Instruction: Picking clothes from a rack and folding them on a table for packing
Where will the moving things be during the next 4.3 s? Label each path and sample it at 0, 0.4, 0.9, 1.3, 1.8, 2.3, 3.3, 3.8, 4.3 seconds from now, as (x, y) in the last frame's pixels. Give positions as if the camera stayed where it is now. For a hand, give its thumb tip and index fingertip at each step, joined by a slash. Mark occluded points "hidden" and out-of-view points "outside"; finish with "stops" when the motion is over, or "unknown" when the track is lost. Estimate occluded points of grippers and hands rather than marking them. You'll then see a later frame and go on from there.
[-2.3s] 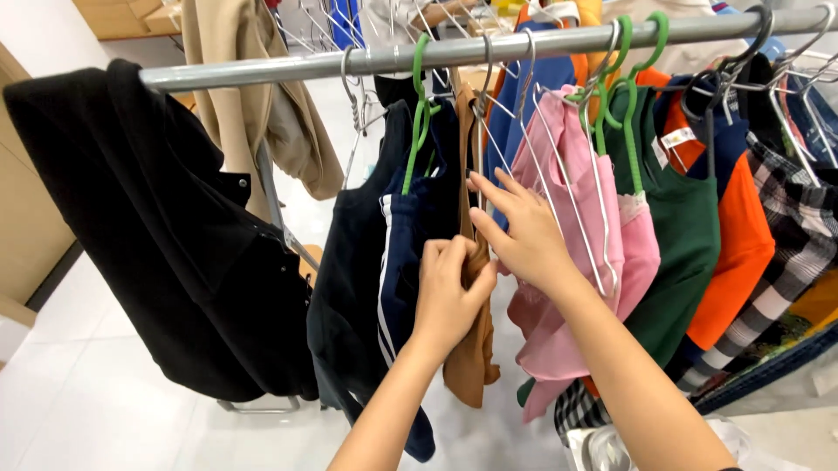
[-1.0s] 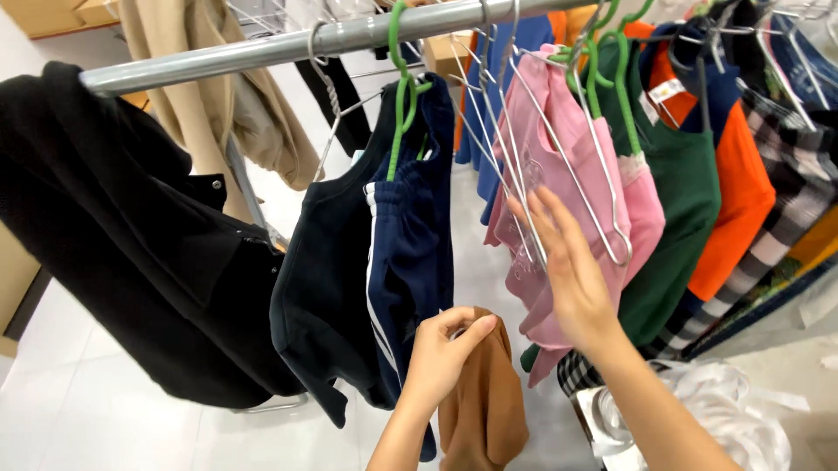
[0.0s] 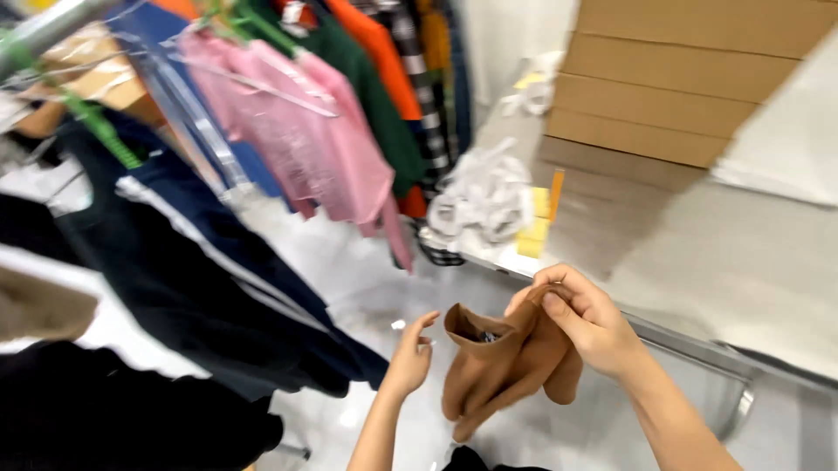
brown T-shirt: (511, 364) outside outside outside outside outside outside outside outside
left hand: (426, 344)/(438, 311) (633, 455)/(659, 449) outside outside outside outside outside outside outside
right hand: (540, 296)/(529, 298) outside outside outside outside outside outside outside outside

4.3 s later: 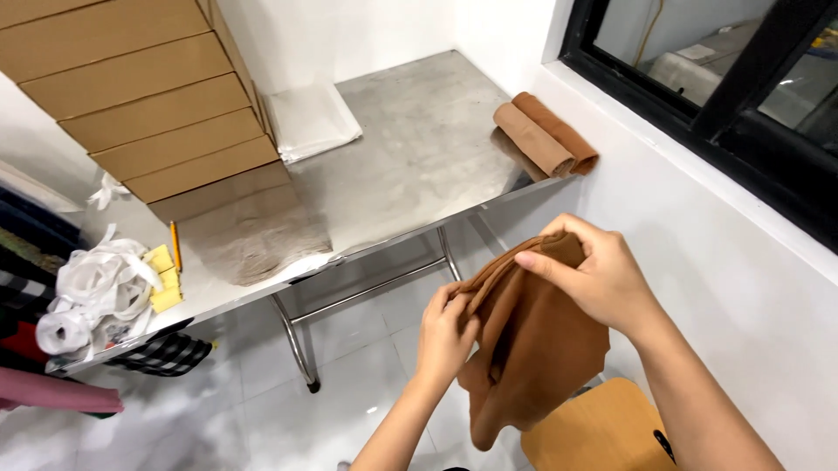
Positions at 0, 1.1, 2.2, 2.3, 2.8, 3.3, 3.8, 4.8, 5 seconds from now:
brown T-shirt: (534, 340) (536, 319) (500, 307) (490, 295) (462, 189) (445, 152) (434, 171) (437, 177) (439, 177)
left hand: (470, 313)/(475, 305) (411, 326)/(408, 326) (334, 304)/(337, 297) (326, 291)/(328, 284) (323, 197)/(321, 202) (326, 138)/(324, 135) (334, 160)/(333, 168) (361, 159)/(360, 158) (358, 158)/(361, 156)
right hand: (520, 257)/(536, 254) (646, 259)/(640, 247) (556, 206)/(560, 189) (552, 181)/(558, 164) (488, 39)/(505, 33) (441, 12)/(447, 9) (415, 63)/(420, 62) (391, 119)/(386, 118) (382, 134)/(379, 131)

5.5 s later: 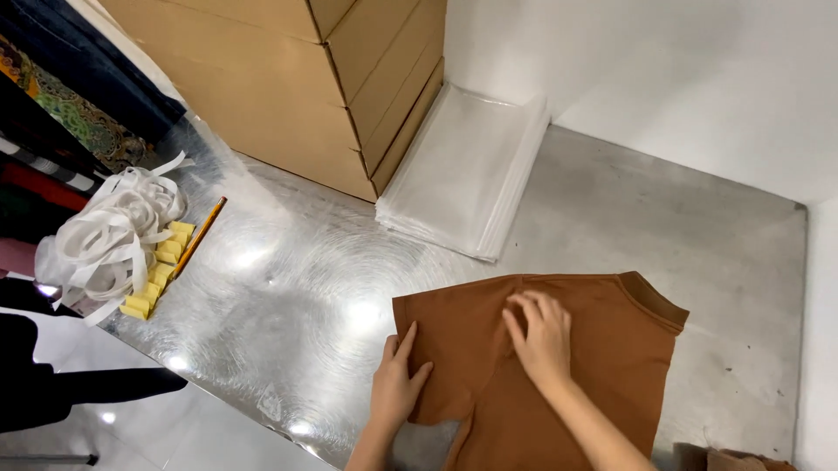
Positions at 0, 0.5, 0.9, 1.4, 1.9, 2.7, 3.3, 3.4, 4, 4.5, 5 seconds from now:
brown T-shirt: (563, 379) (563, 379) (563, 379) (542, 403) (560, 430) (546, 406) (541, 404) (539, 406) (540, 395) (536, 391) (532, 411)
left hand: (429, 366)/(412, 322) (424, 368)/(407, 316) (423, 377)/(398, 317) (424, 377)/(405, 314) (486, 433)/(541, 373) (460, 423)/(471, 385) (452, 419)/(460, 392) (446, 418)/(456, 390) (523, 323)/(522, 298) (527, 289)/(528, 281) (504, 327)/(517, 320)
right hand: (503, 316)/(510, 299) (495, 358)/(506, 342) (477, 391)/(508, 352) (438, 442)/(482, 381) (560, 451)/(562, 422) (526, 429)/(531, 456) (518, 456)/(518, 466) (533, 462)/outside (695, 348)/(701, 343) (672, 326)/(674, 328) (707, 388)/(683, 382)

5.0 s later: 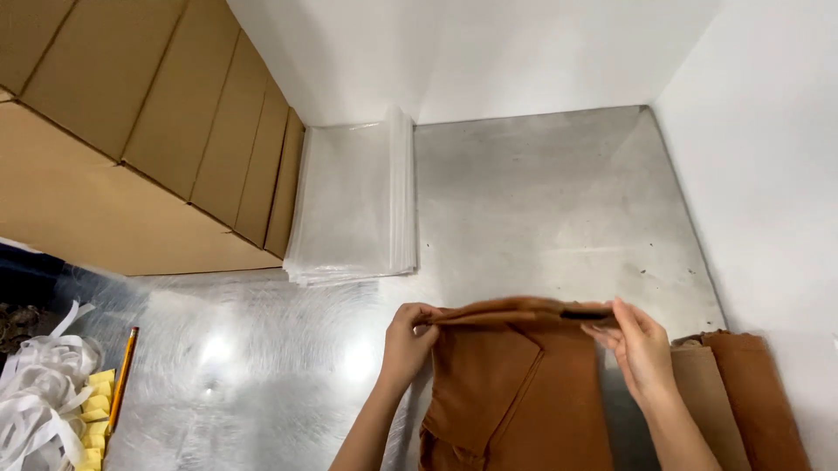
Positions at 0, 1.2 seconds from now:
brown T-shirt: (516, 386) (516, 407)
right hand: (614, 304)/(597, 307) (597, 323)/(598, 310)

